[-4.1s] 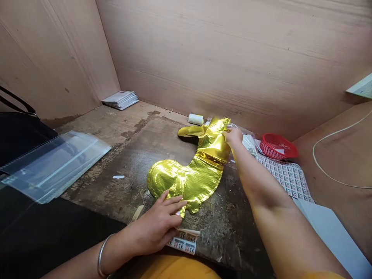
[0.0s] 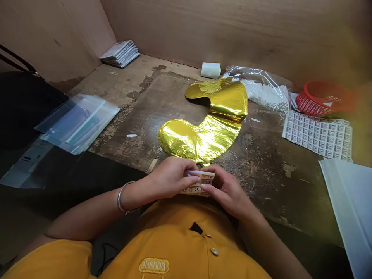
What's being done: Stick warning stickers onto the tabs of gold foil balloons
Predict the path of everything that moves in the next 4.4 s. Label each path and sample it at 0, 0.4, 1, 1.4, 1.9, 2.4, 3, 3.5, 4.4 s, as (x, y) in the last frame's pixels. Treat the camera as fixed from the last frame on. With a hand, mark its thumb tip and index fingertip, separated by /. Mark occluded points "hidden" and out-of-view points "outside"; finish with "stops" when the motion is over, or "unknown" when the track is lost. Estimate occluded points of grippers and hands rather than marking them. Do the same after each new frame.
sheet of CE warning stickers: (196, 183) (187, 195) (188, 199) (190, 201) (199, 195) (194, 198) (197, 196) (193, 204) (193, 201)
left hand: (200, 178)/(196, 176) (200, 191)/(196, 189) (205, 190)/(198, 194) (206, 188)/(200, 193) (207, 188)/(200, 195) (208, 187)/(202, 193) (205, 184)/(211, 175) (212, 186)/(213, 185) (194, 186)/(201, 164)
right hand: (203, 182)/(200, 172) (205, 177)/(206, 178) (212, 189)/(210, 185) (212, 189)/(210, 184) (211, 186)/(210, 190) (212, 188)/(211, 182) (218, 179)/(216, 183) (212, 192)/(212, 188) (223, 162)/(223, 165)

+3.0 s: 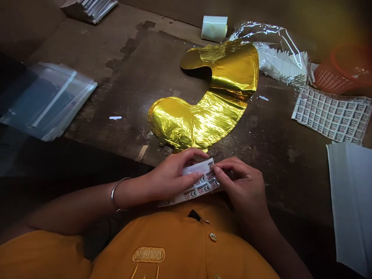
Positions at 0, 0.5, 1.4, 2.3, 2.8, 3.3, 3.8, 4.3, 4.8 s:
sheet of CE warning stickers: (192, 187) (187, 196) (187, 191) (178, 181) stops
left hand: (201, 174)/(208, 164) (209, 177)/(210, 174) (188, 176)/(197, 151) (172, 166)/(174, 168) (173, 165)/(176, 167) (172, 164)/(175, 167) (172, 164)/(176, 166) (177, 165)/(179, 166) (176, 165)/(178, 165)
right hand: (216, 168)/(214, 172) (209, 182)/(208, 179) (224, 150)/(223, 154) (191, 139)/(191, 143) (188, 141)/(189, 145) (189, 139)/(189, 144) (187, 141)/(188, 147) (185, 144)/(191, 147) (205, 132)/(201, 130)

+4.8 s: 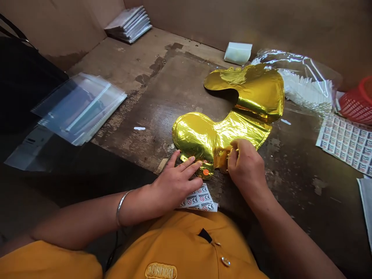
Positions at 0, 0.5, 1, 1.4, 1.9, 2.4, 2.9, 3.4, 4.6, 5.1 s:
sheet of CE warning stickers: (198, 200) (195, 201) (203, 207) (201, 200) (203, 197) (200, 194) (200, 195) (208, 189) (214, 194) (212, 193)
gold foil balloon: (222, 136) (221, 138) (222, 135) (219, 134) (222, 125) (261, 87) stops
left hand: (195, 182)/(197, 183) (193, 183)/(192, 185) (200, 190)/(196, 191) (205, 183)/(203, 182) (205, 179)/(203, 179) (204, 176)/(202, 179) (223, 170)/(214, 174) (192, 183)/(190, 159) (195, 180)/(188, 181) (211, 194)/(208, 167)
right hand: (227, 152)/(223, 149) (214, 168)/(204, 166) (220, 151)/(225, 163) (224, 145)/(226, 154) (235, 133)/(230, 133) (309, 48)/(304, 45) (223, 197)/(212, 189) (240, 191)/(244, 168) (244, 201)/(244, 203) (229, 197)/(229, 199)

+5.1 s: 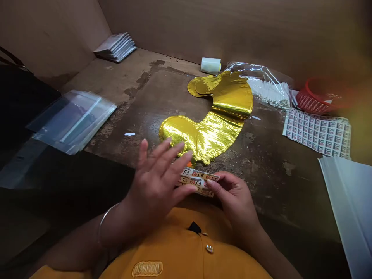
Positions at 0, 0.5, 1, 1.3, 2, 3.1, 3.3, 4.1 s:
sheet of CE warning stickers: (195, 181) (191, 188) (186, 190) (180, 192) (179, 192) (180, 187) stops
left hand: (190, 178)/(185, 156) (198, 183)/(198, 178) (197, 180)/(195, 182) (197, 181)/(196, 182) (198, 181)/(196, 183) (181, 176)/(183, 180) stops
right hand: (208, 182)/(210, 185) (207, 180)/(207, 183) (205, 176)/(202, 172) (203, 177)/(200, 175) (207, 179)/(201, 175) (195, 152)/(195, 155) (193, 152)/(193, 155) (192, 152)/(193, 156)

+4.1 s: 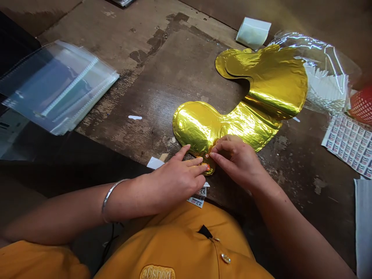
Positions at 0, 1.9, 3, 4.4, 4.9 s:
sheet of CE warning stickers: (193, 195) (202, 203) (197, 191) (211, 194) (201, 198)
gold foil balloon: (229, 128) (228, 127) (224, 125) (275, 78) (275, 78)
left hand: (198, 180)/(198, 182) (204, 185)/(201, 187) (206, 171)/(203, 174) (206, 183)/(202, 180) (213, 189)/(208, 190)
right hand: (212, 153)/(213, 157) (236, 136)/(229, 146) (240, 143)/(233, 140) (228, 192)/(222, 192) (231, 188)/(227, 184)

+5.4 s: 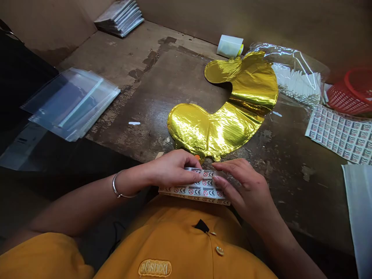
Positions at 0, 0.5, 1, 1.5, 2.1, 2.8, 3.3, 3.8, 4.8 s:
sheet of CE warning stickers: (195, 188) (195, 189) (197, 185) (190, 186) (191, 185) (190, 185) (189, 185) (189, 184) (188, 182)
left hand: (203, 178)/(199, 181) (203, 180)/(202, 182) (194, 171)/(195, 175) (185, 170)/(185, 172) (187, 170)/(186, 171) (186, 168)/(186, 170) stops
right hand: (218, 176)/(213, 167) (216, 175)/(212, 175) (236, 155)/(235, 155) (209, 145)/(209, 149) (204, 145)/(204, 149) (201, 146)/(202, 150) (200, 146)/(203, 150) (201, 146)/(203, 151) (213, 139)/(209, 140)

